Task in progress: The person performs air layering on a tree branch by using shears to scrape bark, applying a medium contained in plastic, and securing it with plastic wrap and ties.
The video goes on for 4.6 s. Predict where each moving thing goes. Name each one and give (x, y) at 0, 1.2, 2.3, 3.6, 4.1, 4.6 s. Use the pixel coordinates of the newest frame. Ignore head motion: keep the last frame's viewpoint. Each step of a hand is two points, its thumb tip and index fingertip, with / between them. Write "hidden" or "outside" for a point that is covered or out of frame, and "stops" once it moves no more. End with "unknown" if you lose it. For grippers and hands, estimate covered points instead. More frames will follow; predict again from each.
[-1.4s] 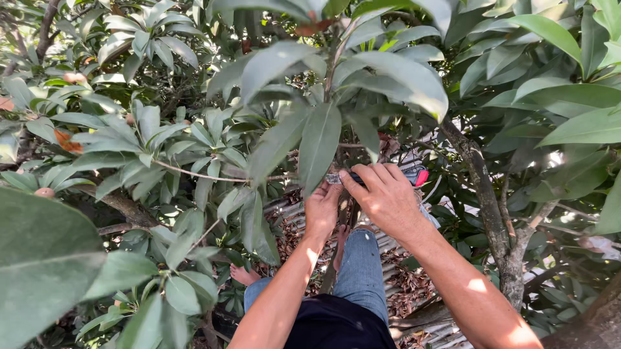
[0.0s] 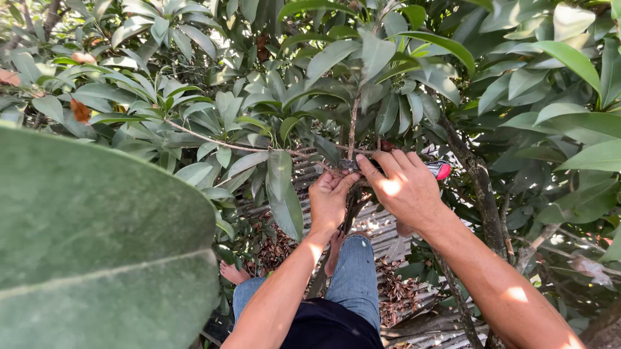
black utility knife with red end and yellow slider: (398, 170) (368, 169) (360, 183) (391, 173) (388, 174) (369, 181)
left hand: (353, 177)/(351, 171) (348, 179)/(345, 175) (347, 183)/(343, 171) (346, 184)/(344, 184) (346, 185)/(345, 179) (346, 184)/(346, 178)
right hand: (375, 180)/(363, 157) (372, 177)/(371, 165) (362, 186)/(362, 171) (366, 189)/(350, 167) (366, 189)/(351, 168) (353, 185)/(366, 172)

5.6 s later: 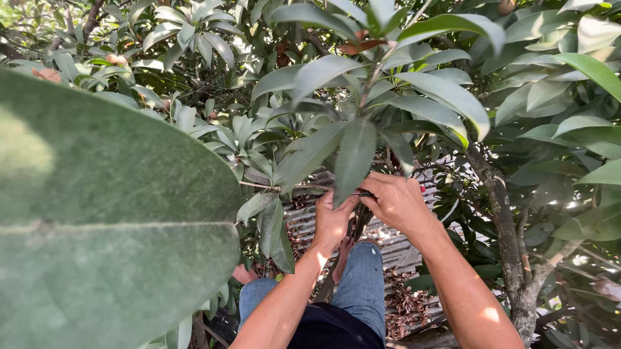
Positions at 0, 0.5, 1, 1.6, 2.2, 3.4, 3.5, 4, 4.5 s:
black utility knife with red end and yellow slider: (370, 194) (375, 188) (373, 181) (375, 187) (414, 174) (390, 255) (379, 259) (361, 264) (365, 266)
left hand: (358, 195)/(357, 191) (360, 195)/(359, 190) (356, 197)/(358, 188) (344, 187)/(347, 180) (350, 194)/(347, 178) (345, 196)/(342, 192) (346, 198)/(341, 194) (345, 202)/(342, 191) (351, 195)/(354, 188)
right hand: (363, 199)/(356, 182) (366, 195)/(366, 180) (361, 191)/(353, 181) (363, 191)/(352, 179) (397, 165)/(401, 153) (384, 237)/(383, 234) (381, 242)/(376, 235) (363, 248)/(358, 239) (366, 247)/(356, 248)

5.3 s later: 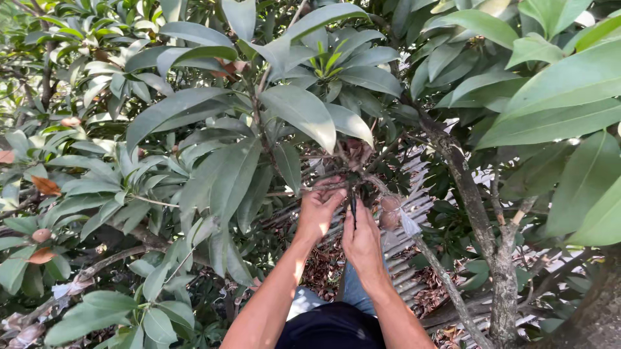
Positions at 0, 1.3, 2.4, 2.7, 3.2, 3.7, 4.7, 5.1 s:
black utility knife with red end and yellow slider: (353, 209) (352, 199) (354, 191) (352, 191) (350, 190) (352, 196) (361, 202) (355, 192)
right hand: (351, 213)/(354, 195) (351, 208)/(357, 190) (351, 205)/(356, 195) (349, 203)/(354, 200) (349, 205)/(356, 205) (348, 203)/(356, 197) (353, 205)/(359, 194) (349, 193)/(349, 184)

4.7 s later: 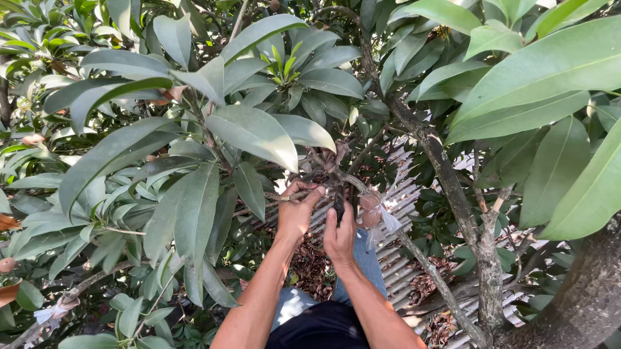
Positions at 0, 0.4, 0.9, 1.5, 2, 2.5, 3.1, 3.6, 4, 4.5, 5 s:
black utility knife with red end and yellow slider: (339, 206) (333, 196) (328, 192) (326, 192) (325, 193) (331, 217) (329, 226) (326, 231) (322, 220) (317, 206) (315, 200)
left hand: (321, 191)/(316, 190) (321, 191)/(315, 190) (320, 189)/(313, 189) (318, 189)/(311, 192) (319, 189)/(311, 190) (319, 190)/(311, 190) (315, 192)/(310, 194) (312, 192)/(311, 188) (307, 195)/(307, 191) stops
right hand: (331, 209)/(337, 197) (326, 198)/(326, 188) (322, 190)/(318, 185) (320, 191)/(315, 192) (318, 189)/(312, 186) (317, 196)/(318, 199) (326, 200)/(323, 208) (326, 211)/(316, 213) (316, 198)/(311, 207) (312, 203)/(313, 194) (313, 204)/(314, 202)

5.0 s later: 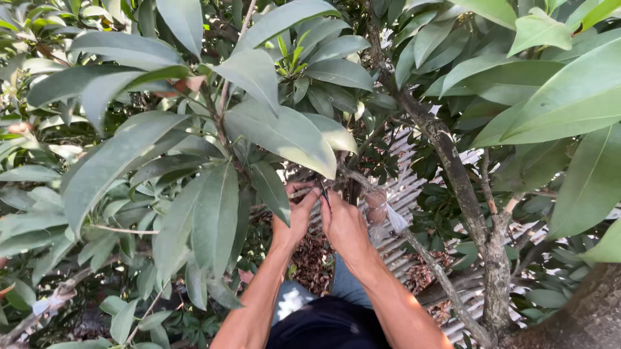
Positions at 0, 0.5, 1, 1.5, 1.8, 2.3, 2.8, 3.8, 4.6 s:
black utility knife with red end and yellow slider: (325, 197) (328, 196) (335, 189) (326, 191) (324, 191) (324, 193) (338, 221) (334, 195) (327, 196)
right hand: (324, 201)/(325, 198) (324, 196)/(329, 183) (333, 189)/(331, 184) (336, 182)/(326, 184) (330, 183)/(321, 192) (324, 185)/(316, 179) (332, 187)/(327, 203) (331, 198)/(333, 194) (323, 196)/(325, 187)

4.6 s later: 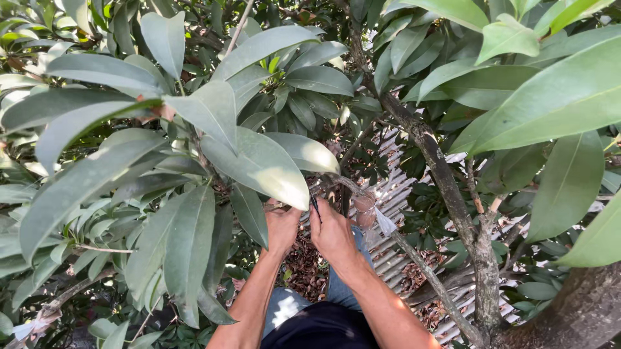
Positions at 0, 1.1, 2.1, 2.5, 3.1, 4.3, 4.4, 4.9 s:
black utility knife with red end and yellow slider: (315, 207) (313, 203) (325, 200) (324, 200) (322, 194) (324, 201) (324, 201) (328, 214)
right hand: (312, 208)/(314, 198) (312, 213)/(319, 195) (322, 209)/(328, 194) (321, 207)/(329, 193) (320, 200)/(322, 197) (316, 193)/(318, 200) (317, 195)/(320, 201) (318, 209)/(319, 214)

